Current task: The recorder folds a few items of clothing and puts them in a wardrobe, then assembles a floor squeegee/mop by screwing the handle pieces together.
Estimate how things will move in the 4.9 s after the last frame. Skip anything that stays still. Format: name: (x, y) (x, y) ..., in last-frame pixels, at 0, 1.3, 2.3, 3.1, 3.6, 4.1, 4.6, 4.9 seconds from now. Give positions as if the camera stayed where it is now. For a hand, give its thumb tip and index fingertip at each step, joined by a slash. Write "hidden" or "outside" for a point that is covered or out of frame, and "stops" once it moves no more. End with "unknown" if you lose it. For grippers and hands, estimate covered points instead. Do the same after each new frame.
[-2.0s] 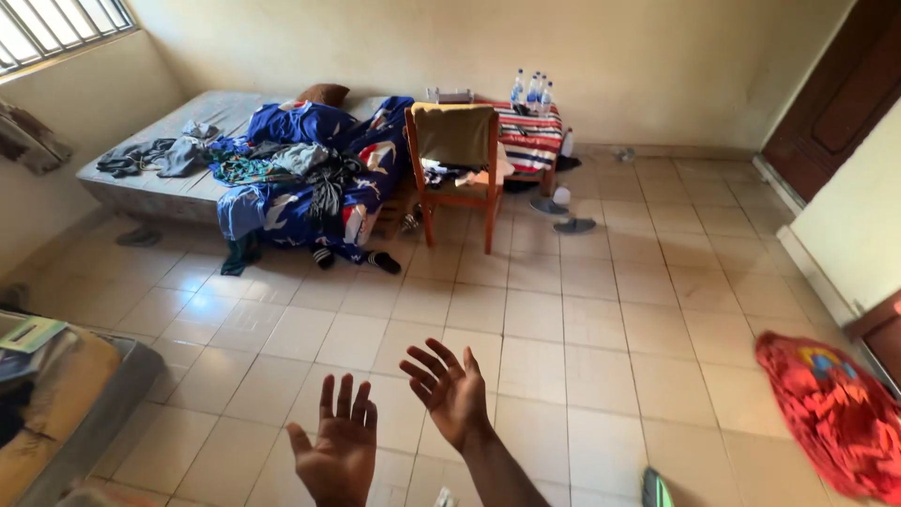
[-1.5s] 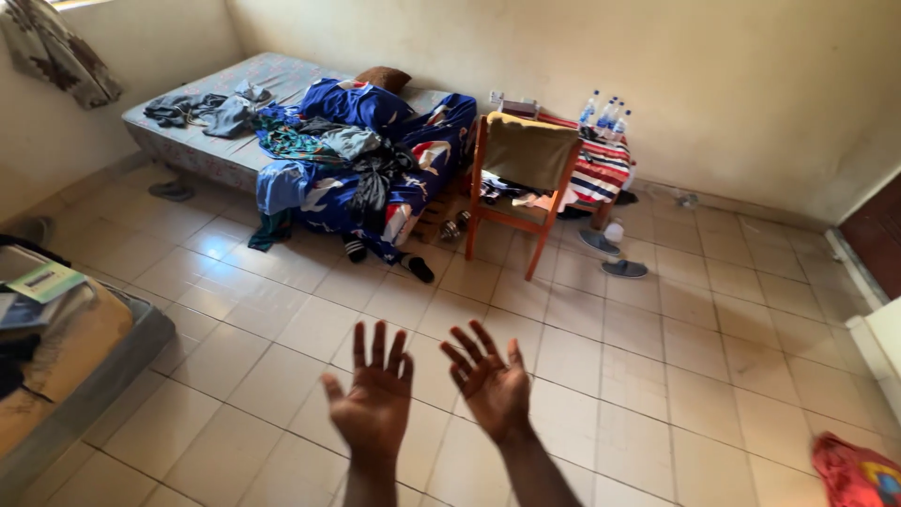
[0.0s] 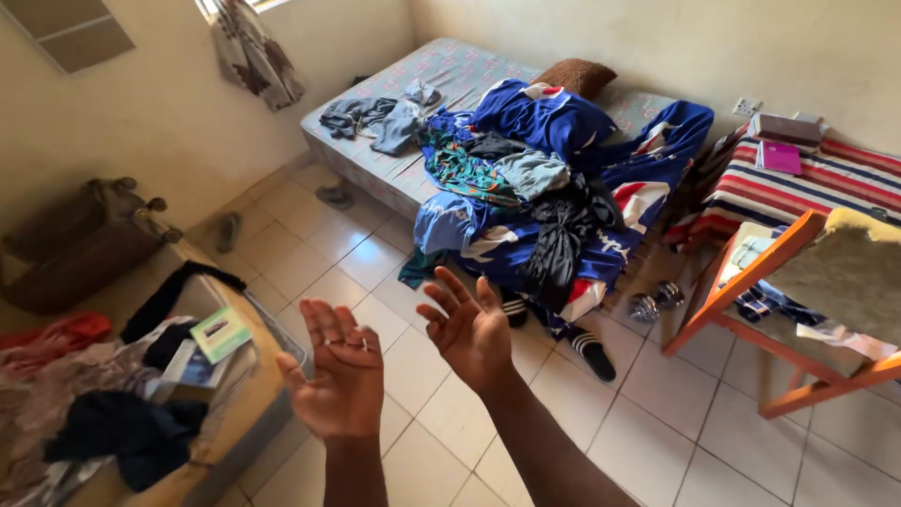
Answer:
light grey-blue towel: (534, 172) (534, 172) (534, 172) (506, 64) outside (320, 30) (271, 142) (269, 155)
left hand: (273, 351)/(303, 303) (393, 62)/(412, 44) (478, 39)/(492, 44) (471, 60)/(477, 75) outside outside (213, 79)/(177, 92) (247, 88)/(226, 131)
right hand: (486, 283)/(444, 276) (501, 74)/(488, 67) (546, 153)/(549, 163) (510, 70)/(510, 76) outside (337, 60)/(331, 59) (271, 76)/(258, 75) (242, 60)/(236, 80)

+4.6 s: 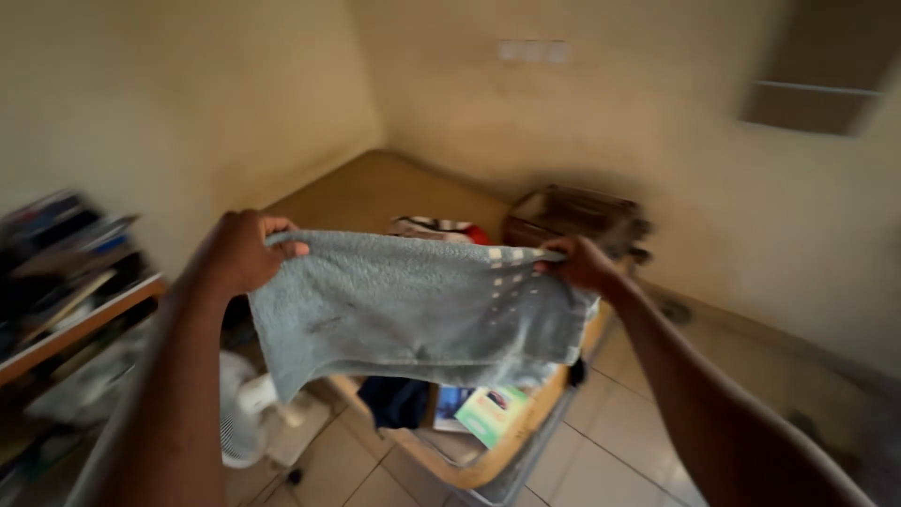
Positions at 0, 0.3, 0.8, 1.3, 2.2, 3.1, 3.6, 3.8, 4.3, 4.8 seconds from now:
light grey-blue towel: (415, 307) (354, 320) (189, 280) outside outside hidden hidden hidden hidden outside
left hand: (310, 249)/(289, 230) (178, 306)/(194, 299) (99, 267)/(90, 301) outside outside unknown
right hand: (537, 266)/(542, 250) (482, 237)/(476, 241) (189, 205)/(194, 222) outside outside outside outside outside outside outside

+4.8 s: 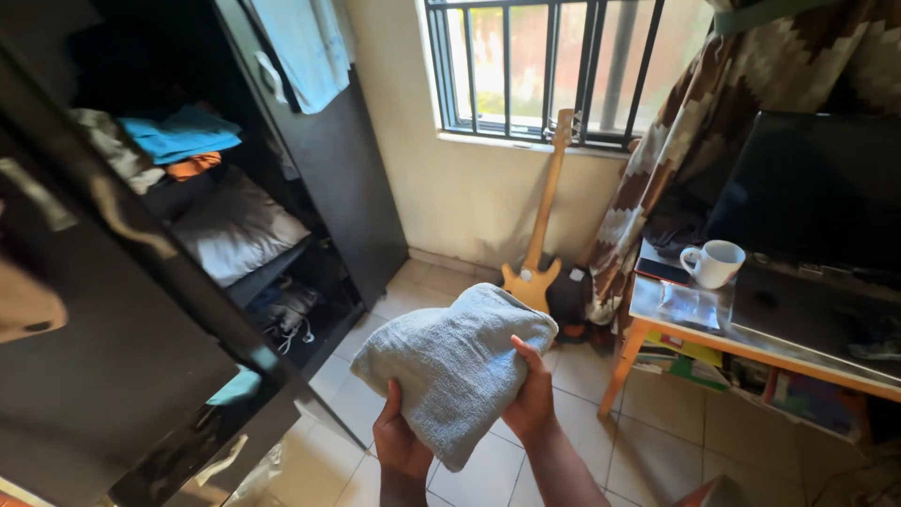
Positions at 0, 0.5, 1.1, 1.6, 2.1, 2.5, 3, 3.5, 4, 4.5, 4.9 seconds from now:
light grey-blue towel: (453, 366) (401, 235) (364, 190) (272, 87) (236, 55) (236, 55) (236, 55) (236, 55) hidden hidden hidden
left hand: (389, 385)/(422, 365) (346, 250)/(374, 242) (333, 204)/(347, 208) (245, 105)/(240, 114) (212, 130)/(192, 144) (223, 132)/(214, 145) (238, 111)/(229, 118) (333, 32)/(265, 22) outside outside unknown
right hand: (519, 337)/(492, 326) (452, 214)/(436, 208) (393, 172)/(387, 174) (302, 72)/(293, 77) (267, 115)/(263, 121) (263, 123)/(260, 129) (275, 105)/(269, 111) (351, 35)/(305, 28) (315, 362)/(264, 461) outside outside

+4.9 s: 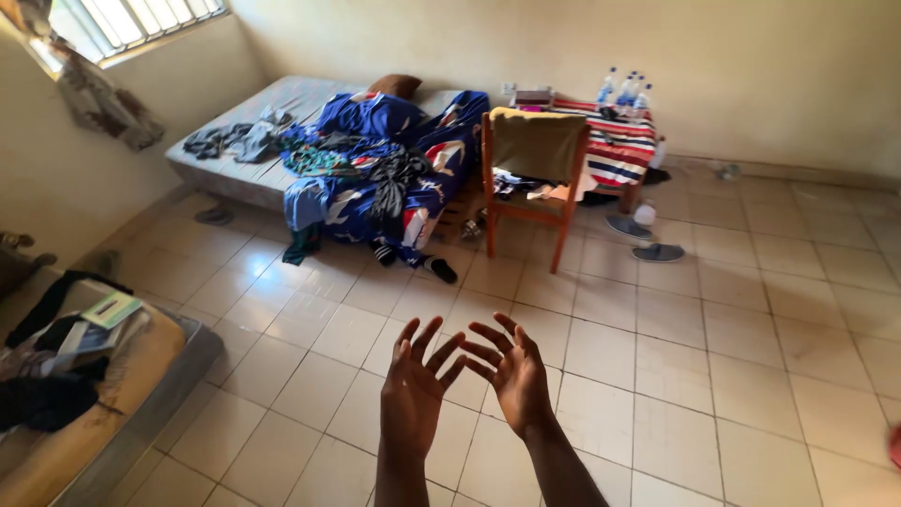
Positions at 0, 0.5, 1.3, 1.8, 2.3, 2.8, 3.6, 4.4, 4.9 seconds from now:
small black garment: (342, 142) (342, 142) (342, 142) (342, 142) (342, 142) (342, 142) (342, 142) (342, 142) (352, 123)
left hand: (403, 344)/(419, 320) (344, 198)/(359, 184) (292, 127)/(303, 123) (296, 80)/(305, 78) (280, 50)/(288, 48) (231, 30)/(239, 28) (258, 28)/(266, 30) (277, 60)/(290, 66) (271, 67)/(284, 74)
right hand: (521, 327)/(492, 316) (440, 190)/(428, 188) (353, 115)/(345, 123) (341, 74)/(332, 80) (321, 54)/(317, 60) (285, 58)/(285, 63) (304, 89)/(309, 91) (341, 116)/(338, 108) (350, 98)/(346, 98)

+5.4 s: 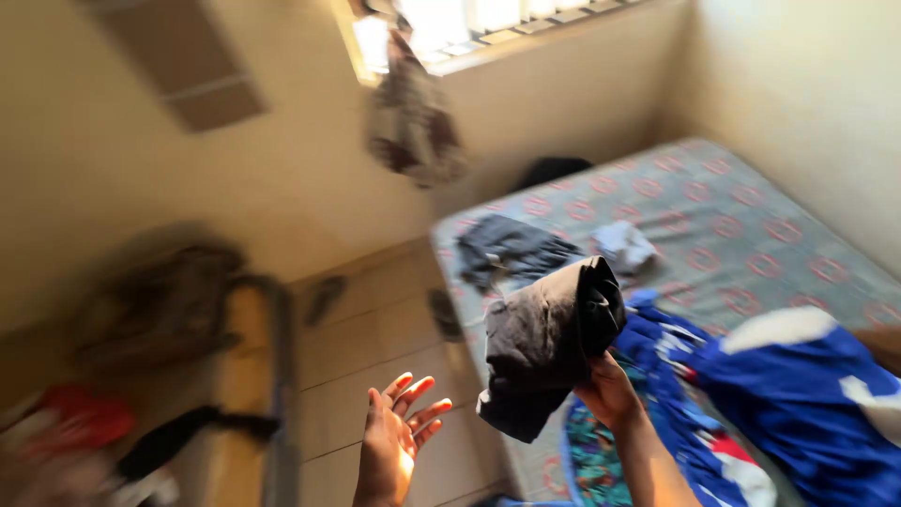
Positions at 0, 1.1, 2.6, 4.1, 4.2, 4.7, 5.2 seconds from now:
small black garment: (549, 345) outside hidden hidden hidden hidden hidden
right hand: (583, 355)/(567, 334) outside unknown

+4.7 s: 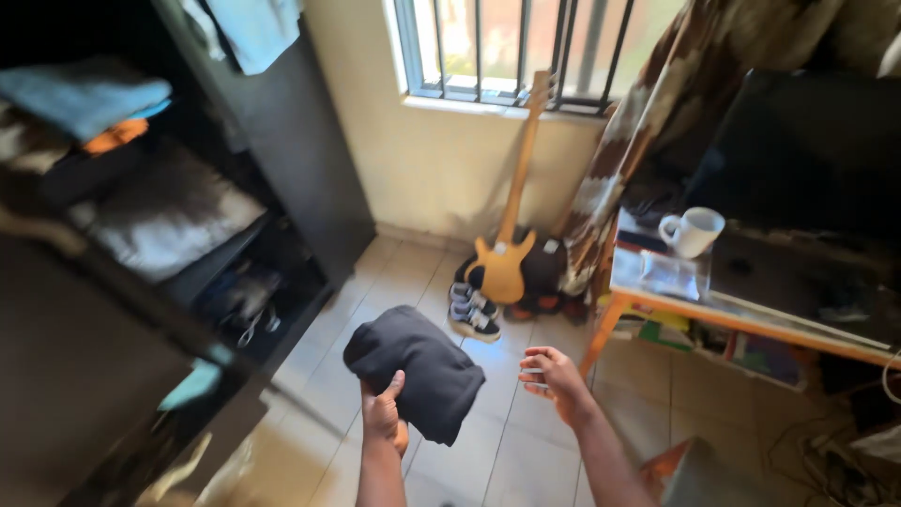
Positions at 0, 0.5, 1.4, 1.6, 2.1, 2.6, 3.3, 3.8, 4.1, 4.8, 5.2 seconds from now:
small black garment: (415, 370) (390, 215) (307, 3) outside outside outside (194, 8) outside hidden hidden hidden
left hand: (402, 375)/(382, 351) (385, 245)/(369, 237) (305, 38)/(283, 42) (309, 13)/(292, 14) (295, 13)/(294, 13) outside (168, 4)/(163, 9) (201, 16)/(187, 24) (279, 55)/(253, 66) (377, 212)/(358, 225) (327, 265)/(309, 286)
right hand: (533, 360)/(526, 356) (527, 257)/(523, 257) (387, 54)/(383, 48) (340, 49)/(327, 12) (299, 33)/(302, 20) outside (221, 64)/(198, 40) (184, 59)/(175, 52) (226, 89)/(224, 88) (313, 216)/(306, 223) (263, 275)/(256, 286)

